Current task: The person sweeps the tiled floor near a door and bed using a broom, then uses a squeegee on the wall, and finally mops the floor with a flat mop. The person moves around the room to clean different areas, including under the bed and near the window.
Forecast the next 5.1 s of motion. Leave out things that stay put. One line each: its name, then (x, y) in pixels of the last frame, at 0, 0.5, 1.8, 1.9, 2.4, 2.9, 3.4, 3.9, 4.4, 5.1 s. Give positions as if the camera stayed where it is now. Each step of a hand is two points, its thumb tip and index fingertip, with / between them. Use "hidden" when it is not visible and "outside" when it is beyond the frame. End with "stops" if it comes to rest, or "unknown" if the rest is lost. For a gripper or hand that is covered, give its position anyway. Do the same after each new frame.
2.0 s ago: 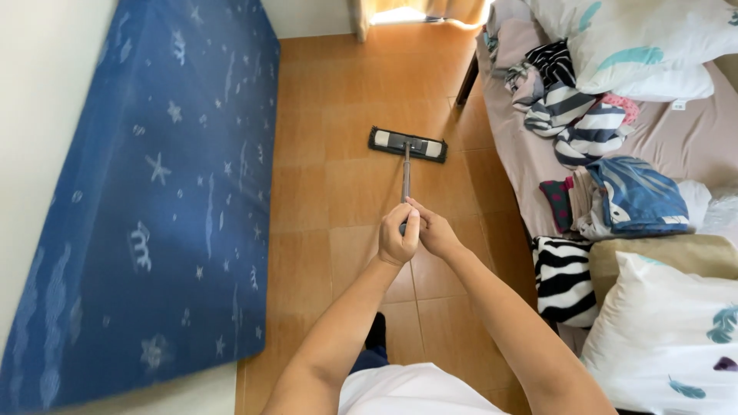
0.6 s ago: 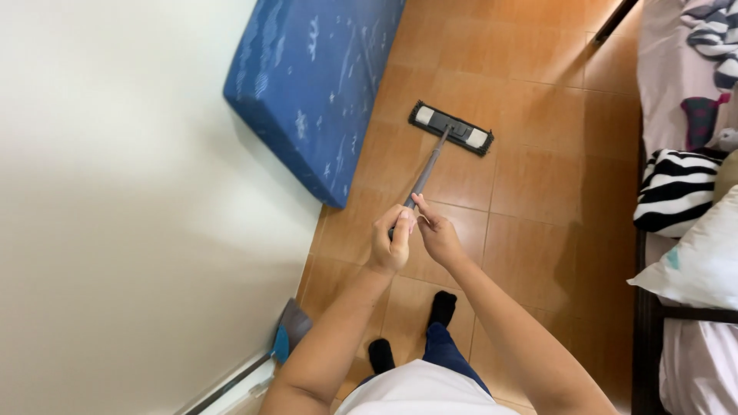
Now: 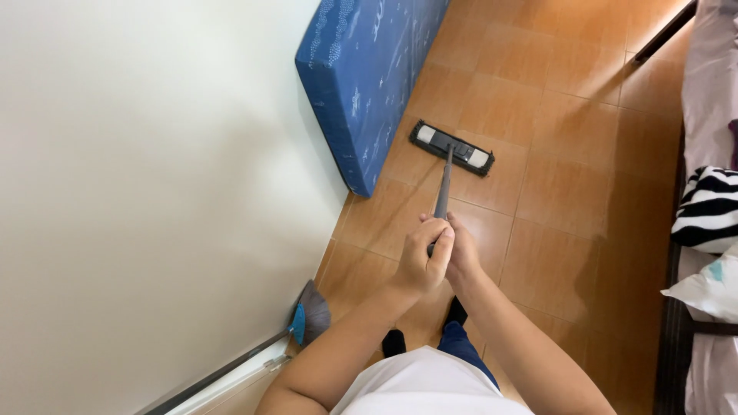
flat mop with grey handle: (451, 150) (448, 91) outside outside outside outside outside outside outside outside
left hand: (447, 232)/(447, 239) (442, 191)/(445, 197) outside outside outside outside outside outside outside outside
right hand: (444, 213)/(436, 205) (435, 178)/(432, 186) outside/(453, 4) outside outside outside outside outside outside outside

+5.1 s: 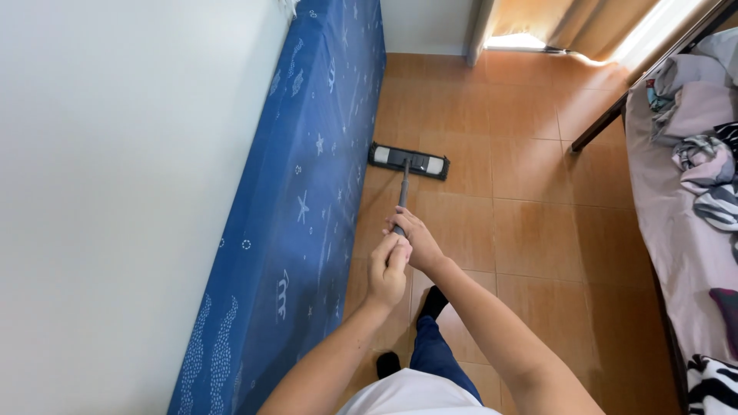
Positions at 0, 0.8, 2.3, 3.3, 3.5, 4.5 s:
flat mop with grey handle: (408, 163) (476, 141) (656, 142) (576, 386) (559, 398) outside
left hand: (398, 243)/(404, 255) (432, 233)/(430, 241) (553, 152)/(547, 156) (475, 309)/(472, 307) (460, 317)/(459, 314) (532, 369)/(532, 373)
right hand: (387, 238)/(389, 224) (421, 205)/(432, 216) (547, 157)/(549, 171) (494, 320)/(483, 329) (480, 326)/(469, 334) (540, 408)/(523, 402)

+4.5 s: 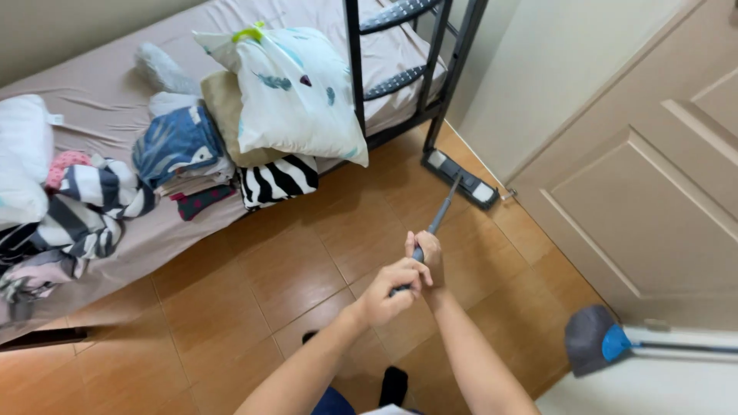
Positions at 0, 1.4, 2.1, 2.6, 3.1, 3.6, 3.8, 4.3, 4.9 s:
flat mop with grey handle: (459, 179) (468, 92) (469, 121) (472, 125) (481, 126) (486, 119) (483, 119) (476, 106) (455, 128)
left hand: (409, 298)/(412, 295) (417, 208)/(410, 215) (407, 225)/(402, 234) (410, 217)/(402, 228) (425, 222)/(418, 231) (422, 220)/(417, 229) (419, 221)/(415, 229) (410, 214)/(405, 221) (404, 227)/(400, 235)
right hand: (410, 233)/(418, 248) (421, 175)/(426, 160) (411, 178)/(417, 181) (416, 198)/(417, 174) (426, 201)/(429, 181) (428, 197)/(429, 180) (426, 197)/(426, 179) (420, 189)/(420, 170) (397, 181)/(407, 191)

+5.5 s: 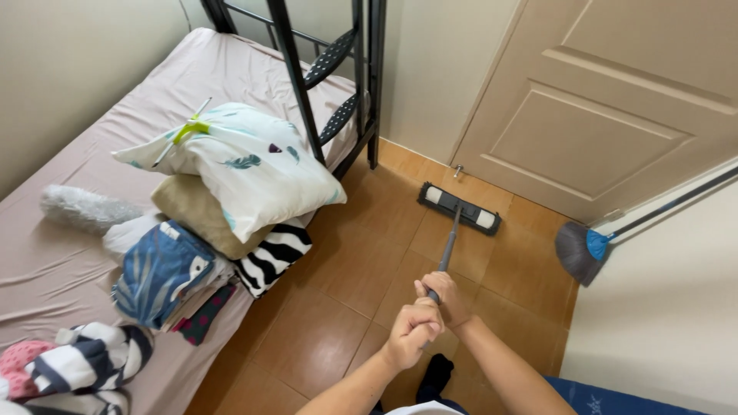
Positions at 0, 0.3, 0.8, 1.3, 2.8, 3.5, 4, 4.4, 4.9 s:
flat mop with grey handle: (459, 209) (463, 181) (485, 153) (470, 237) (551, 226) (523, 320) outside outside (571, 323)
left hand: (435, 327)/(431, 337) (441, 292)/(436, 302) (465, 268)/(462, 276) (406, 339)/(404, 354) (547, 411)/(548, 413) outside outside outside outside
right hand: (415, 283)/(428, 291) (419, 261)/(433, 267) (442, 243)/(452, 247) (400, 300)/(413, 310) (509, 338)/(519, 349) (440, 405)/outside outside outside outside

